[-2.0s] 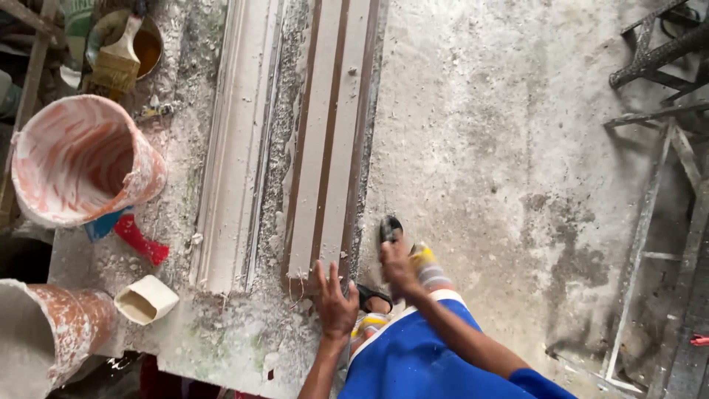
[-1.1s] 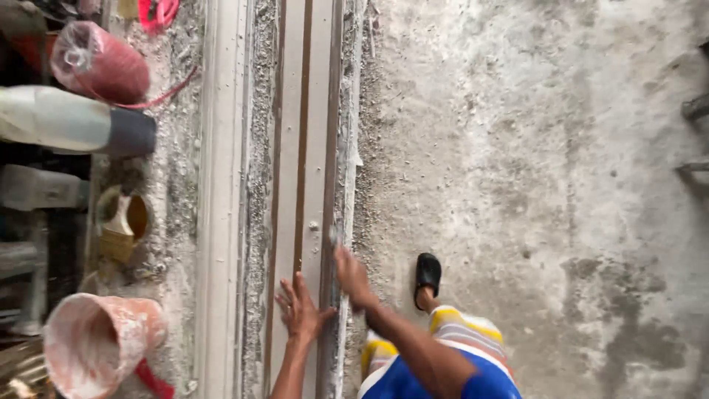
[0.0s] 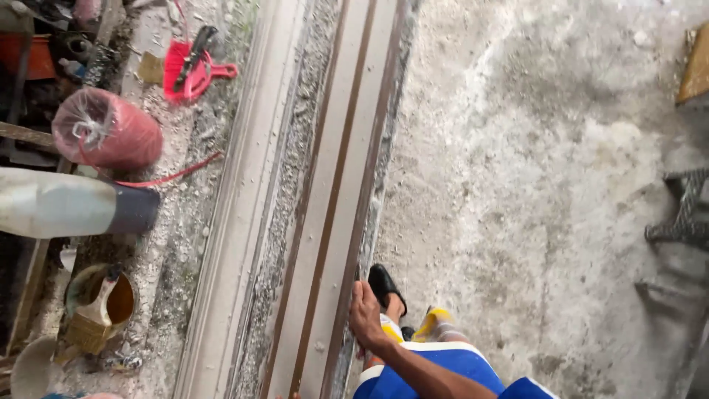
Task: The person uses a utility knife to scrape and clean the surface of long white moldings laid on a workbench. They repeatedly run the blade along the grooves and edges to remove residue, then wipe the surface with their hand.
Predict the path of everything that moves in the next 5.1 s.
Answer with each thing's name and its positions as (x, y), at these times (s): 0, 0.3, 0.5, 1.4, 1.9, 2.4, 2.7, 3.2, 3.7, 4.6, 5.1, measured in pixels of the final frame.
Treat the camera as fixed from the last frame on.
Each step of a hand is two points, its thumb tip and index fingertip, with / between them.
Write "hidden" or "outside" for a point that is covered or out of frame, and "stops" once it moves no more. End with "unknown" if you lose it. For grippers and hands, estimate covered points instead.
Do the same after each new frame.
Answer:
metal scraping knife: (358, 283) (423, 204) (437, 175) (439, 33) outside outside outside outside outside outside outside
right hand: (359, 284)/(352, 295) (415, 213)/(421, 206) (439, 181)/(439, 175) (446, 38)/(442, 38) outside outside outside outside outside outside outside

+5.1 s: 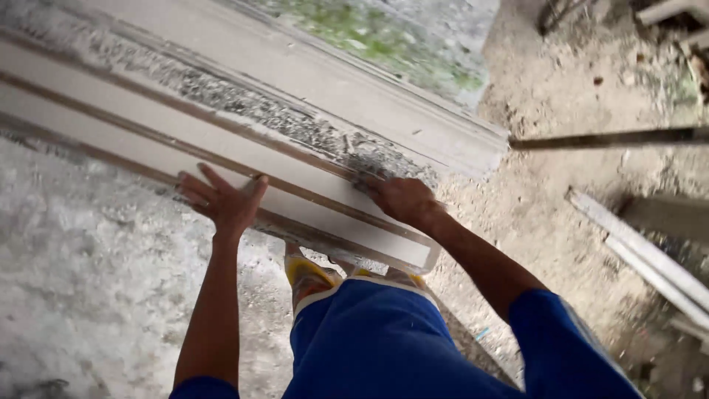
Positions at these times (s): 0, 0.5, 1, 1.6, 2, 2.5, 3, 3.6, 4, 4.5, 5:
metal scraping knife: (366, 183) (354, 179) (312, 161) (161, 108) (120, 106) (96, 81) (124, 179) (65, 160) (2, 137) outside (20, 123)
left hand: (265, 181)/(199, 165) (276, 184)/(200, 162) (279, 182)/(208, 160) (280, 184)/(214, 162) (266, 200)/(216, 162) (257, 203)/(213, 163) (248, 221)/(228, 182) (177, 234)/(154, 217) (64, 241)/(79, 241) outside outside
right hand: (373, 195)/(367, 183) (361, 191)/(356, 174) (310, 172)/(316, 156) (160, 116)/(173, 104) (104, 114)/(123, 96) (80, 87)/(100, 70) (122, 191)/(129, 170) (65, 173)/(68, 150) (2, 151)/(8, 127) outside (6, 94)/(27, 114)

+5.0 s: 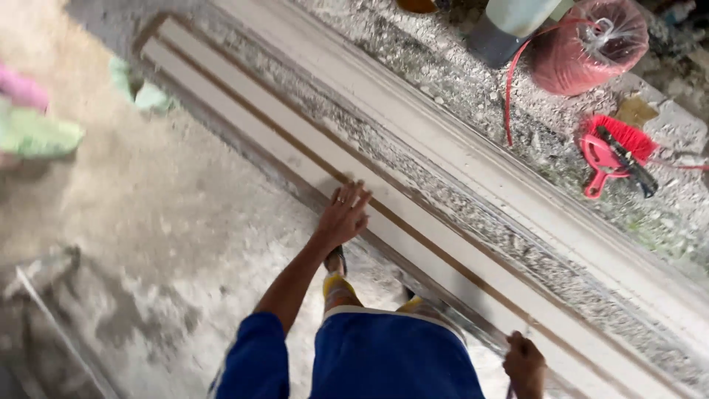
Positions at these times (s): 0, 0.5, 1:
metal scraping knife: (517, 360) (465, 367) (455, 334)
long brown mold with two white plaster strips: (410, 229) (410, 229) (424, 249)
left hand: (365, 218)/(367, 195) (226, 176)/(220, 180) (273, 153)/(273, 165)
right hand: (513, 335)/(505, 343) (446, 349)/(460, 347) (486, 341)/(480, 334)

